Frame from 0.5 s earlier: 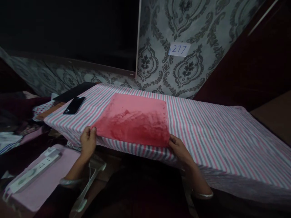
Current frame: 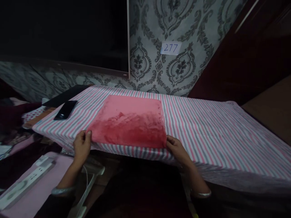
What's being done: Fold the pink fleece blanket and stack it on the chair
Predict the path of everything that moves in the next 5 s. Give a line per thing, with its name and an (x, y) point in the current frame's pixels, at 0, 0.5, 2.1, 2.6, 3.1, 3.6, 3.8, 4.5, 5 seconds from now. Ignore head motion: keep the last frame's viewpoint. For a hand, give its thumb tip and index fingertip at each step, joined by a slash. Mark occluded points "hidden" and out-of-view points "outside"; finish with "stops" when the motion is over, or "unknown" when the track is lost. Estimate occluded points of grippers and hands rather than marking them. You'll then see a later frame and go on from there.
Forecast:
right hand: (162, 142)/(162, 143) (160, 133)/(158, 131) (153, 106)/(154, 107) unknown

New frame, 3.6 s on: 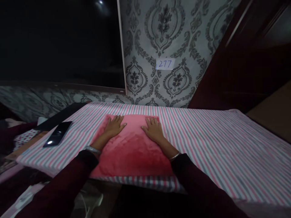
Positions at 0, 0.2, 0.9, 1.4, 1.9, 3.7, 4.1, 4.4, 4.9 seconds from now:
pink fleece blanket: (133, 144) (133, 144) (128, 140) (128, 139) (170, 143) (166, 145) (167, 146) (165, 145) (163, 144)
left hand: (125, 124)/(122, 117) (125, 124)/(123, 118) (105, 123)/(101, 125) unknown
right hand: (142, 127)/(146, 119) (142, 127)/(146, 120) (152, 126)/(156, 119) (155, 127)/(156, 118) (195, 133)/(195, 127) (187, 121)/(187, 118) (190, 123)/(191, 117) (191, 121)/(190, 117) (175, 119)/(175, 114)

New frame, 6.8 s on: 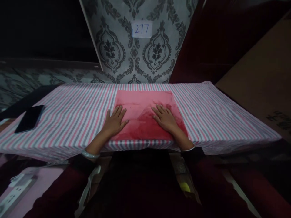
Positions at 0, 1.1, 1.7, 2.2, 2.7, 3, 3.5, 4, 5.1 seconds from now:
left hand: (128, 119)/(126, 109) (148, 140)/(149, 126) (148, 142)/(149, 129) (144, 139)/(147, 128) (139, 140)/(141, 128) (138, 140)/(140, 128) (137, 138)/(139, 126) (127, 120)/(128, 111) (167, 101)/(168, 95)
right hand: (153, 115)/(152, 108) (144, 120)/(138, 113) (140, 100)/(138, 95) (137, 102)/(134, 96) (121, 107)/(117, 101) (120, 101)/(117, 97) (122, 102)/(119, 96) (130, 124)/(127, 115) (155, 126)/(154, 115)

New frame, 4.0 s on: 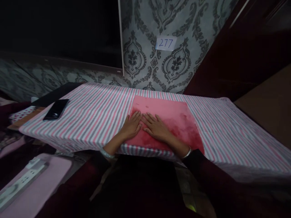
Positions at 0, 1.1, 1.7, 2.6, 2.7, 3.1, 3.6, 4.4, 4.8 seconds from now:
pink fleece blanket: (161, 122) (156, 125) (157, 124) (158, 124) (158, 124) (158, 122) (160, 123) stops
left hand: (140, 124)/(142, 115) (182, 111)/(183, 106) (181, 102)/(179, 99) (170, 108)/(173, 105) (170, 107)/(172, 104) (171, 108)/(173, 103) (156, 118)/(160, 112) (146, 101)/(146, 96) (146, 124)/(150, 117)
right hand: (143, 128)/(140, 119) (168, 135)/(168, 123) (170, 135)/(169, 123) (162, 136)/(159, 126) (162, 136)/(159, 125) (163, 135)/(160, 125) (147, 139)/(144, 129) (149, 137)/(145, 127) (137, 145)/(133, 136)

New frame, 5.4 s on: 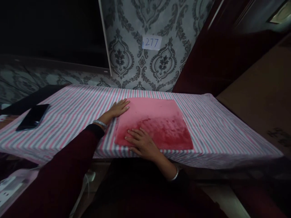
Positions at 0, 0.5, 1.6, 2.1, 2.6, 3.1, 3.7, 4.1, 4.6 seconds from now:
pink fleece blanket: (152, 122) (150, 122) (150, 120) (147, 121) (149, 121) (147, 121) (145, 121) (150, 121) (150, 121)
left hand: (128, 107)/(129, 101) (153, 124)/(158, 118) (160, 115)/(164, 109) (166, 118)/(171, 111) (167, 106)/(166, 101) (174, 117)/(177, 111) (173, 103)/(170, 98) (168, 120)/(171, 113) (157, 132)/(161, 122)
right hand: (128, 150)/(124, 139) (144, 144)/(140, 136) (159, 142)/(154, 134) (162, 144)/(160, 136) (163, 143)/(160, 134) (170, 140)/(167, 132) (169, 141)/(167, 132) (172, 140)/(168, 132) (164, 136)/(164, 125)

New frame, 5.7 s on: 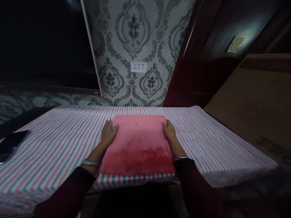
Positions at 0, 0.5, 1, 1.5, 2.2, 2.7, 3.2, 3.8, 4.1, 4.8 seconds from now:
pink fleece blanket: (139, 143) (140, 143) (142, 123) (135, 135) (136, 138) (138, 139) (138, 140) (136, 141) (134, 138) (135, 137)
left hand: (117, 125)/(113, 122) (121, 123)/(119, 124) unknown
right hand: (163, 122)/(166, 120) (162, 122)/(165, 121) (167, 108)/(168, 104) (165, 140)/(165, 135) (150, 143)/(150, 133) (147, 138)/(144, 131) (113, 128)/(112, 121) (114, 123)/(114, 118) (115, 128)/(115, 119) (176, 158)/(173, 150)

